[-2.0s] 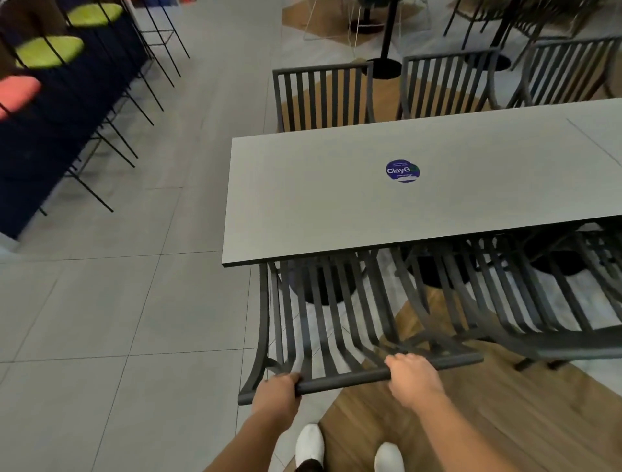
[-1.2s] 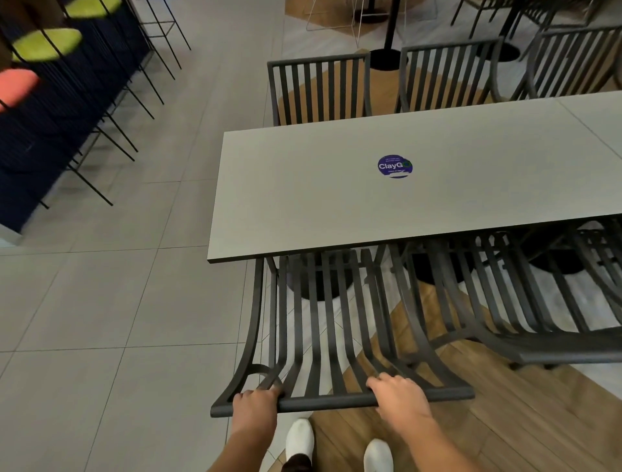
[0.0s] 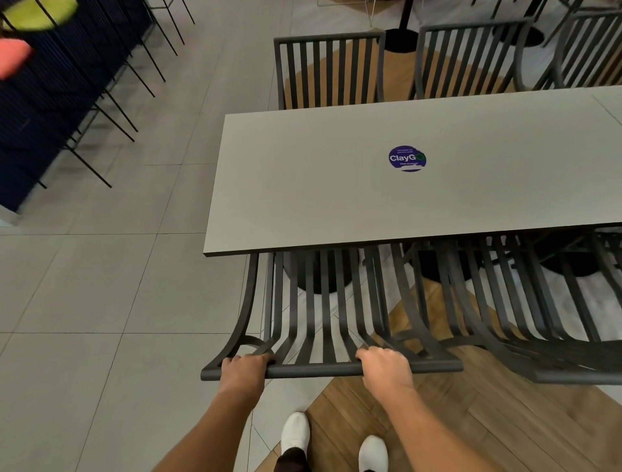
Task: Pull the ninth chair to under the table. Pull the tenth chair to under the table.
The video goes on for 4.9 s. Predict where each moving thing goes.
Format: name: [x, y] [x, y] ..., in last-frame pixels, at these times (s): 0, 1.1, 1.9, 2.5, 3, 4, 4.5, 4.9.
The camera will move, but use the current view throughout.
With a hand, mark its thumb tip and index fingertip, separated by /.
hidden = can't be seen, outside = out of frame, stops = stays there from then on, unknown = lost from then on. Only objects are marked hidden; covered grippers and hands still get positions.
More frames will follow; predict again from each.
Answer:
dark gray slatted armchair: [525, 304] [525, 304] [525, 304] [551, 308] [529, 312] [532, 304] [526, 297] [524, 297]
left hand: [253, 367]/[272, 351] [334, 363]/[327, 346] [549, 393]/[529, 376] [594, 379]/[574, 352] [586, 382]/[568, 360] [591, 364]/[577, 340] [589, 351]/[575, 326] [589, 350]/[576, 328]
right hand: [371, 364]/[361, 354] [393, 359]/[394, 359] outside outside outside outside outside outside

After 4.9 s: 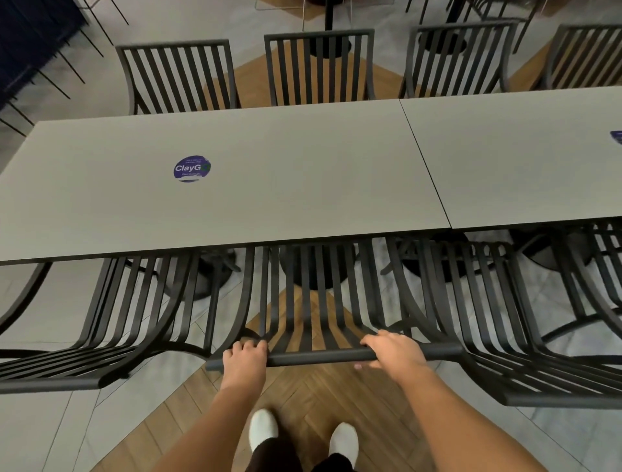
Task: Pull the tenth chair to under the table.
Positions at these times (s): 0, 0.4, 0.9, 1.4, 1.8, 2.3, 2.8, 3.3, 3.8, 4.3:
dark gray slatted armchair: [321, 307] [316, 310] [312, 290] stops
dark gray slatted armchair: [493, 309] [493, 309] [493, 309] [475, 309] [480, 312] [472, 315] [473, 318] [483, 309] [491, 298] [493, 289]
left hand: [254, 365]/[263, 341] [303, 372]/[283, 338] [415, 348]/[401, 335] [564, 396]/[540, 379] [583, 410]/[563, 386] [564, 401]/[554, 381] [562, 395]/[566, 376] [573, 377]/[576, 361] [571, 355]/[575, 338] [584, 340]/[586, 324]
right hand: [355, 364]/[362, 344] [350, 360]/[365, 333] [483, 359]/[484, 350] outside outside outside outside outside outside outside

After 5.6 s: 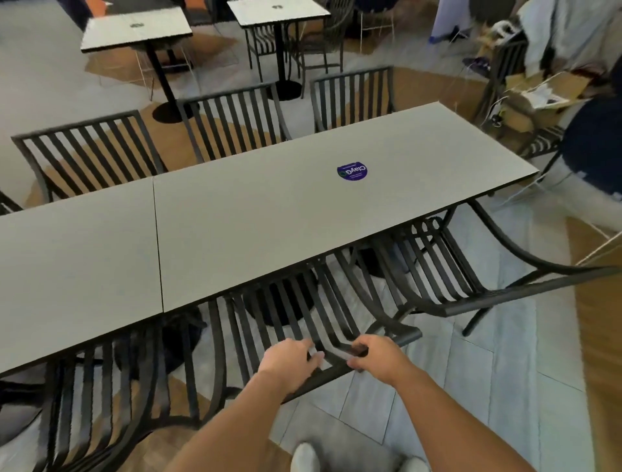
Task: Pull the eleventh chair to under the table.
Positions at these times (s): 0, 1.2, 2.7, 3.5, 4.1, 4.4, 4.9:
dark gray slatted armchair: [442, 268] [442, 268] [452, 274] [460, 272] [476, 259] [477, 258] [489, 250]
left hand: [321, 351]/[313, 346] [521, 309]/[509, 313] [497, 303]/[485, 297] [513, 302]/[493, 292] [535, 282]/[516, 277] [532, 280]/[515, 273] [564, 264]/[524, 269]
right hand: [347, 364]/[351, 350] [564, 316]/[557, 310] [564, 290]/[559, 285] [576, 278]/[567, 278] [584, 250]/[574, 252] [581, 248]/[567, 249] [594, 253]/[570, 245]

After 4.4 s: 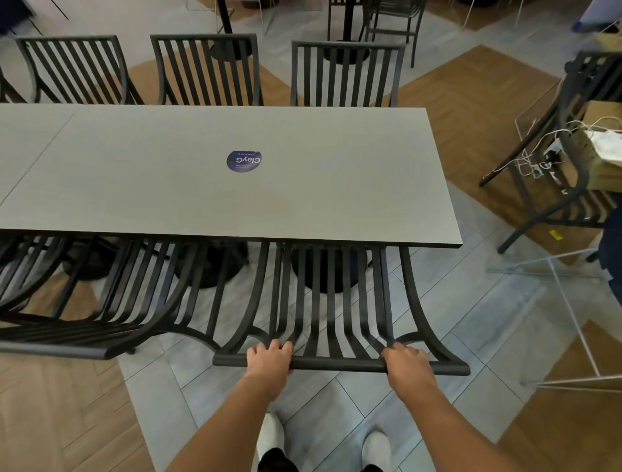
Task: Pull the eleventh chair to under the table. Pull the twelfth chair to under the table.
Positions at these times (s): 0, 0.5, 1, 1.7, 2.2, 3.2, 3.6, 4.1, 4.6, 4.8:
dark gray slatted armchair: [332, 311] [336, 311] [356, 265] stops
left hand: [290, 366]/[289, 348] [319, 369]/[296, 349] [381, 331]/[364, 323] [434, 269]/[421, 267] [526, 255]/[509, 260] [448, 111]/[440, 121] [429, 95]/[421, 106] [415, 84]/[410, 95] [379, 73]/[378, 84] [373, 70]/[370, 80]
right hand: [395, 363]/[386, 354] [367, 377]/[378, 352] [447, 334]/[453, 336] [498, 281]/[498, 282] [571, 253]/[566, 254] [484, 108]/[485, 113] [457, 85]/[459, 89] [426, 56]/[424, 62] [382, 47]/[377, 52] [368, 45]/[363, 51]

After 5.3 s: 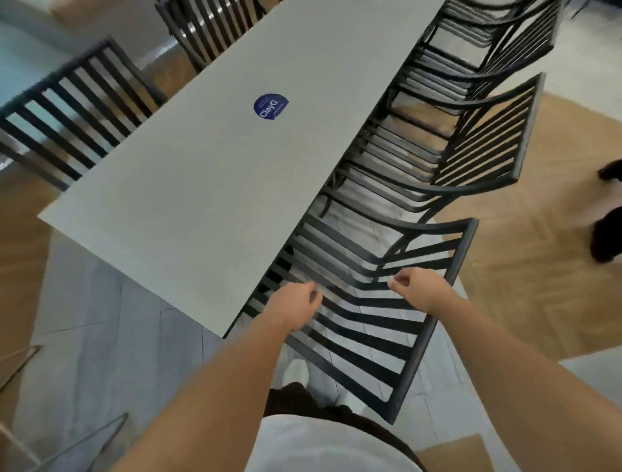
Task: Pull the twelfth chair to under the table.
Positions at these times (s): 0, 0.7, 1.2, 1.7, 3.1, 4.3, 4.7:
dark gray slatted armchair: [364, 297] [364, 297] [364, 297] [364, 297] [339, 271] [331, 272] [324, 270]
left hand: [319, 291]/[316, 296] [325, 298]/[322, 303] [363, 329]/[357, 331] [404, 329]/[394, 334] [378, 323]/[369, 317] [383, 317]/[377, 315] [414, 267]/[381, 271]
right hand: [388, 280]/[396, 281] [377, 271]/[381, 268] [403, 291]/[402, 282] [428, 301]/[428, 295] [413, 266]/[407, 264] [417, 267]/[408, 260] [441, 219]/[434, 217]

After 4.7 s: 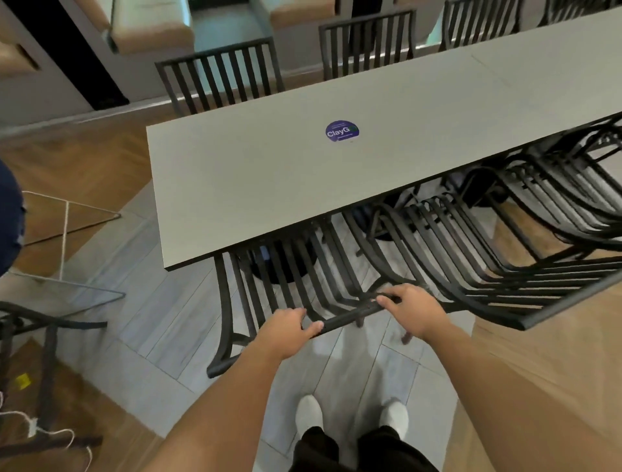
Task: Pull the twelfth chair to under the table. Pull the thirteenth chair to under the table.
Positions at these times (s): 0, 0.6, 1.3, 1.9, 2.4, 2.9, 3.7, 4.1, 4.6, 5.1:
dark gray slatted armchair: [462, 253] [462, 253] [462, 253] [466, 255] [467, 254] [461, 237] [462, 224] [465, 226] [467, 216] [467, 216]
left hand: [322, 320]/[304, 307] [499, 305]/[475, 296] [585, 284]/[560, 279] [605, 290]/[553, 289] [548, 301]/[541, 299] [529, 266]/[524, 266] [518, 242]/[514, 245] [532, 244]/[519, 244] outside/[601, 191] outside
right hand: [378, 297]/[383, 295] [575, 305]/[570, 303] outside outside/[615, 273] [621, 273]/[606, 264] [595, 241]/[580, 234] [575, 224]/[568, 221] [582, 225]/[563, 213] outside outside

